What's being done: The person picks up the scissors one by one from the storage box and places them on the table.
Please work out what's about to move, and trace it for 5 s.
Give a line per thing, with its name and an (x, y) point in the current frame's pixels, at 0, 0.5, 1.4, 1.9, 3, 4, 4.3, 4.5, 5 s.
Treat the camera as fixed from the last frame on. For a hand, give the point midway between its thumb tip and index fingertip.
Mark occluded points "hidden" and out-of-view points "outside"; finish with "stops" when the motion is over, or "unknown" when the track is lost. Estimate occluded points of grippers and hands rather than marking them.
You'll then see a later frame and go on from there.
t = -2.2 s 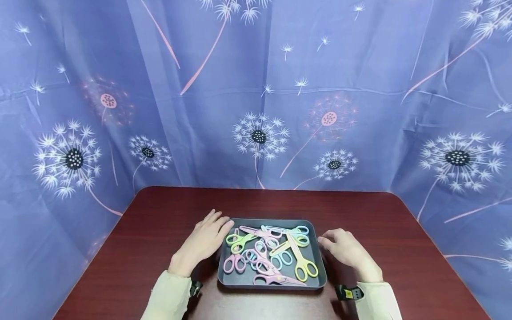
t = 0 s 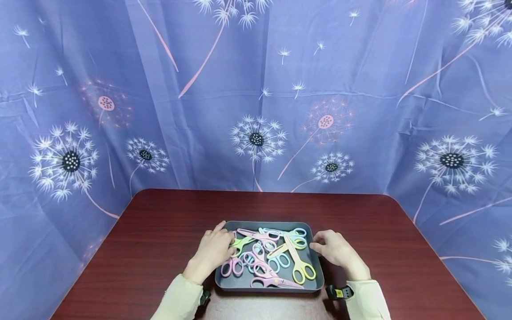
green scissors: (242, 242) (242, 241) (238, 240) (235, 241) (222, 226) (223, 227) (217, 221) (209, 216) (192, 204)
left hand: (236, 249) (234, 248) (230, 247) (226, 245) (215, 228) (212, 236) (207, 233) (200, 229) (188, 215)

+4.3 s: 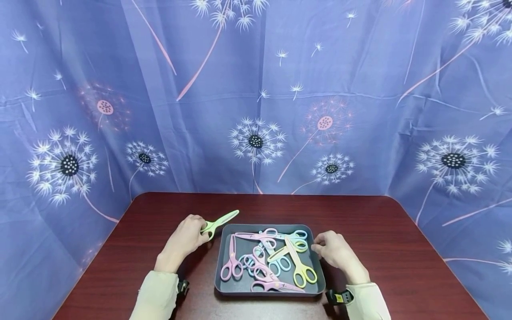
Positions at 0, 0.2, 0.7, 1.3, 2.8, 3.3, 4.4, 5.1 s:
green scissors: (216, 224) (208, 219) (191, 206) (182, 206) (177, 213) (177, 213) (179, 210) (175, 214)
left hand: (206, 236) (200, 232) (188, 218) (180, 217) (175, 224) (177, 221) (184, 218) (196, 220)

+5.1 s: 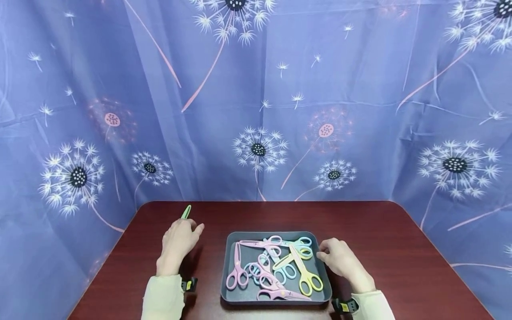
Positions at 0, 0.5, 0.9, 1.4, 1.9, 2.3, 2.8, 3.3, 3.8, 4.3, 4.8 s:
left hand: (201, 228) (217, 232) (230, 239) (243, 258) (243, 271) (248, 266) (259, 267) (260, 263) (263, 269) stops

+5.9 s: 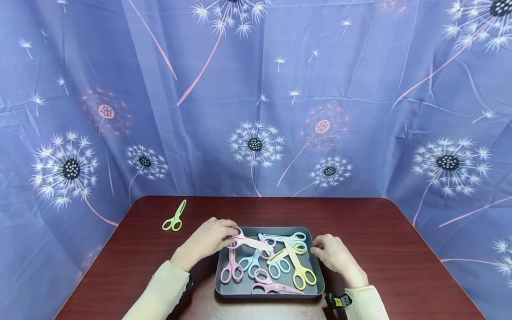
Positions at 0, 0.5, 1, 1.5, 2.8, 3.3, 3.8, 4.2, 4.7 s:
pink scissors: (245, 240) (223, 223) (209, 215) (203, 213) (203, 214) stops
left hand: (239, 239) (216, 225) (202, 226) (196, 224) (199, 222) (198, 223) (196, 222) (200, 219) (207, 218)

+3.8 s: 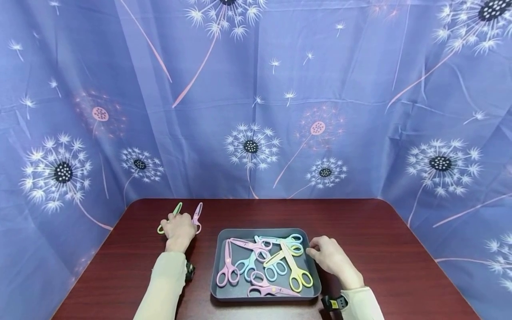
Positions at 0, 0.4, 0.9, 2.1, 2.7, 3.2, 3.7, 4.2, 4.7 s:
left hand: (192, 225) (196, 222) (203, 220) (232, 245) (248, 260) (257, 276) (261, 286) stops

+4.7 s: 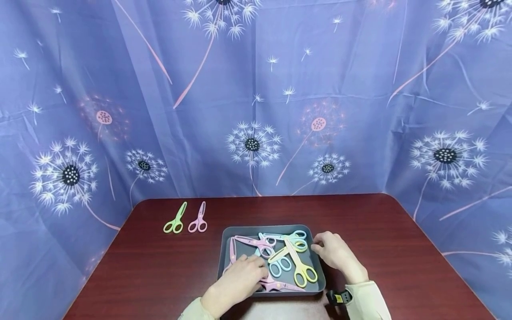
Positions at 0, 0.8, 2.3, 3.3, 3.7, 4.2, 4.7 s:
pink scissors: (274, 284) (272, 279) (217, 215) (222, 208) (224, 210) stops
left hand: (266, 283) (264, 273) (211, 225) (220, 218) (220, 219) (218, 221) (223, 222)

